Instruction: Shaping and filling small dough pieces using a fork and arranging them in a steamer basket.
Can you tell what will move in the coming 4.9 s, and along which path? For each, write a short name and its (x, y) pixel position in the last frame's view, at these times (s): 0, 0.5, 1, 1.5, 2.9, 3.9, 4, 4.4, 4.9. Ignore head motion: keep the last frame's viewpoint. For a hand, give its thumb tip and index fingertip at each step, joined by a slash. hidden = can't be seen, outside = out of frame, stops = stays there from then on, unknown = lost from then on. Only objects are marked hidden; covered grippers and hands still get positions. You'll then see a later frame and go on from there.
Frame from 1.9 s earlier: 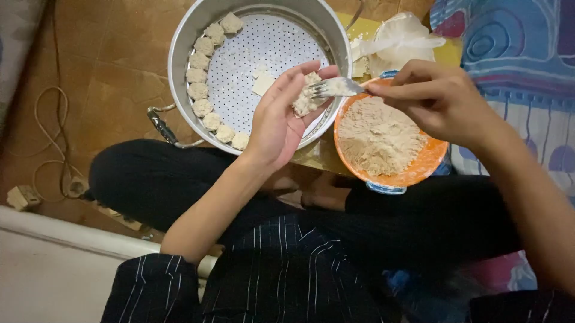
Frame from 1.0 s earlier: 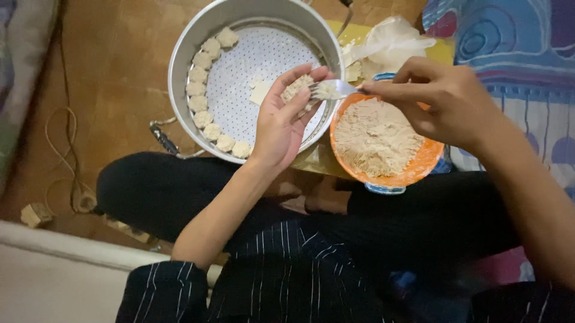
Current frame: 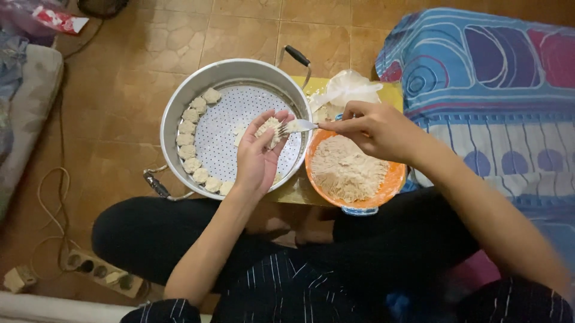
metal fork: (305, 126) (306, 125) (306, 118) (311, 126) (350, 143) (340, 141) stops
small square dumpling with filling: (270, 132) (270, 132) (268, 126) (279, 135) (284, 138) (297, 146) stops
left hand: (271, 130)/(271, 111) (268, 128)/(270, 113) (268, 124)/(266, 106) (277, 132)/(279, 116) (288, 134)/(286, 122) (300, 143)/(299, 134) stops
right hand: (343, 127)/(326, 129) (340, 126)/(321, 125) (340, 123)/(321, 122) (344, 125)/(329, 127) (364, 138)/(367, 136) (354, 136)/(356, 138) stops

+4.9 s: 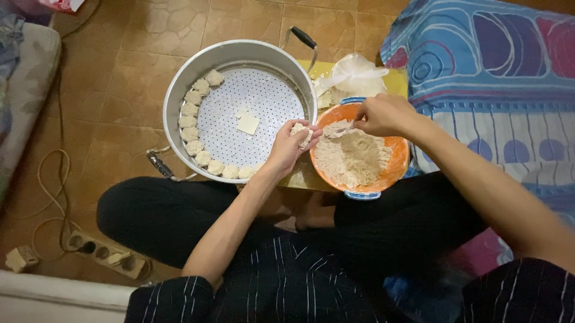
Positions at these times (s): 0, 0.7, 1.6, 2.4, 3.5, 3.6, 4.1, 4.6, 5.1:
metal fork: (345, 128) (353, 118) (310, 99) (321, 89) (316, 103) (317, 102) (315, 104) (315, 100) (348, 53)
small square dumpling with filling: (302, 135) (293, 126) (278, 111) (273, 110) (279, 111) (279, 110) (280, 109) (280, 109) (324, 136)
left hand: (305, 130)/(304, 121) (296, 122)/(295, 111) (266, 99)/(280, 89) (276, 101)/(275, 88) (273, 100)/(280, 88) (276, 101)/(281, 90) (270, 99)/(280, 87) (272, 102)/(280, 89) (330, 150)/(335, 149)
right hand: (359, 124)/(358, 125) (376, 114)/(371, 113) (340, 105)/(327, 98) (350, 94)/(339, 87) (344, 105)/(333, 102) (345, 102)/(334, 101) (345, 106)/(332, 104) (343, 104)/(332, 102) (363, 82)/(355, 57)

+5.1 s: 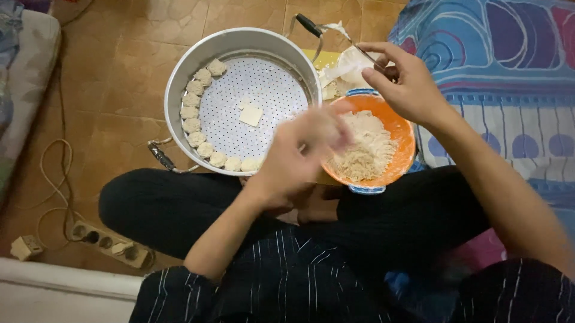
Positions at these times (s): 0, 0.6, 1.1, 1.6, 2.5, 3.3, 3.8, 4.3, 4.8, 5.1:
metal fork: (352, 43) (344, 53) (348, 50) (320, 74) (319, 79) (316, 80) (366, 92) (353, 125) (349, 126) (346, 125)
small square dumpling with filling: (327, 131) hidden hidden (271, 85) (277, 85) (277, 83) (278, 92) (301, 111) (306, 116) (306, 116)
left hand: (333, 145)/(338, 144) (400, 292)/(421, 199) (339, 177)/(346, 165) (266, 77)/(269, 61) (269, 77)/(276, 58) (271, 81)/(272, 58) (275, 89)/(275, 73) (301, 106)/(303, 95) (307, 110)/(311, 100) (307, 110)/(310, 101)
right hand: (367, 74)/(360, 47) (362, 83)/(354, 58) (367, 74)/(356, 53) (350, 88)/(333, 78) (351, 87)/(333, 81) (351, 86)/(332, 83) (384, 87)/(390, 86) (365, 119)/(374, 119) (360, 120)/(365, 121) (358, 119)/(362, 121)

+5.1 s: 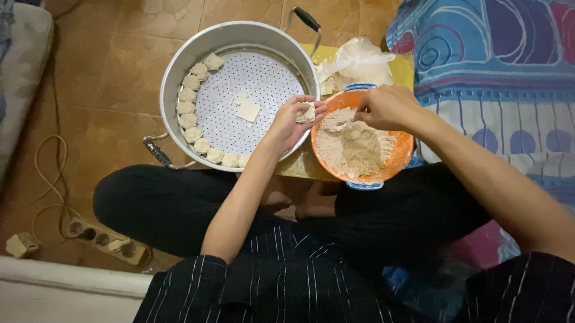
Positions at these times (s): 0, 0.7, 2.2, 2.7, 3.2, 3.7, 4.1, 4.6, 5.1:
metal fork: (347, 121) (349, 75) (330, 76) (328, 82) (325, 82) (323, 79) (317, 85) (309, 88) (319, 82)
small square dumpling with filling: (305, 112) (300, 98) (293, 94) (292, 98) (289, 95) (289, 96) (287, 93) (280, 85) (283, 84)
left hand: (306, 106)/(310, 97) (291, 81)/(307, 76) (283, 74)/(306, 73) (280, 73)/(304, 82) (275, 69)/(304, 80) (273, 70)/(300, 78) (270, 68)/(301, 78) (260, 65)/(288, 66) (269, 64)/(282, 68)
right hand: (359, 115)/(362, 117) (374, 81)/(366, 74) (370, 78)/(347, 76) (369, 84)/(344, 83) (371, 76)/(342, 82) (370, 79)/(340, 80) (364, 87)/(332, 86) (353, 90)/(326, 88) (366, 77)/(337, 80)

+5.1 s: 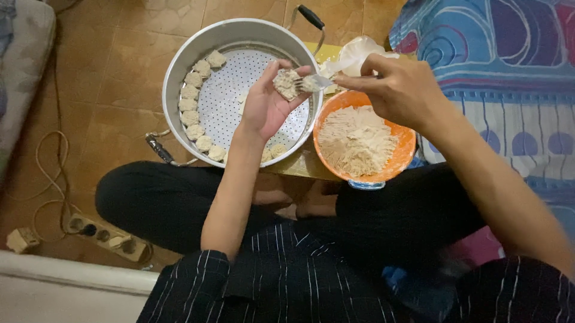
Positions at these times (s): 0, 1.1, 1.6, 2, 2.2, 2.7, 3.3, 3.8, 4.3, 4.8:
metal fork: (323, 82) (311, 87) (318, 78) (310, 87) (311, 87) (329, 65) (359, 118) (354, 118) stops
small square dumpling with filling: (287, 83) (286, 89) (287, 81) (284, 86) (285, 86) (284, 83) (293, 90) (290, 91) (294, 95) (304, 107)
left hand: (273, 63)/(286, 67) (272, 72)/(283, 71) (269, 74)/(282, 66) (270, 67)/(284, 64) (271, 67)/(286, 65) (278, 69)/(283, 56) (299, 83)/(296, 70) (293, 87)/(296, 71) (297, 91)/(298, 74) (306, 103)/(307, 91)
right hand: (370, 78)/(340, 80) (353, 93)/(322, 90) (364, 78)/(335, 78) (346, 96)/(323, 89) (348, 97)/(323, 88) (365, 74)/(344, 70) (379, 114)/(381, 112) (377, 111)/(378, 107) (370, 108)/(374, 108) (368, 110)/(372, 111)

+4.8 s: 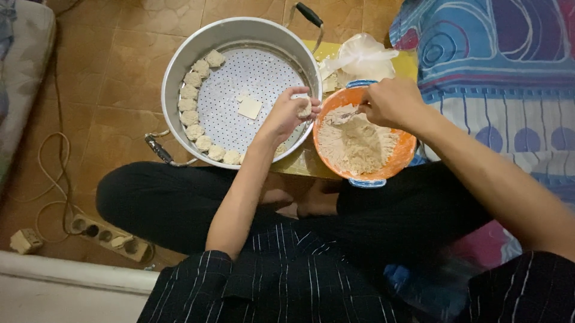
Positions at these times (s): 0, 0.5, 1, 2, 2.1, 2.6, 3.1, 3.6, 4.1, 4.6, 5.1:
metal fork: (350, 114) (348, 115) (348, 111) (326, 82) (327, 81) (333, 64) (320, 77) (321, 85) (321, 84) (320, 85) (315, 85)
small square dumpling with filling: (302, 106) (306, 110) (305, 107) (294, 85) (293, 85) (286, 82) (287, 87) stops
left hand: (304, 102)/(305, 89) (308, 106)/(311, 96) (307, 104)/(309, 90) (300, 85)/(306, 61) (298, 85)/(304, 60) (288, 78)/(291, 55) (272, 66)/(298, 68) (271, 65)/(295, 73) (275, 65)/(301, 74) stops
right hand: (366, 108)/(370, 108) (366, 109)/(368, 110) (366, 106)/(366, 106) (353, 88)/(341, 82) (357, 88)/(340, 72) (369, 72)/(349, 67) (368, 83)/(335, 78) (364, 90)/(334, 85) (369, 88)/(336, 81) (372, 91)/(333, 85) (365, 91)/(330, 84)

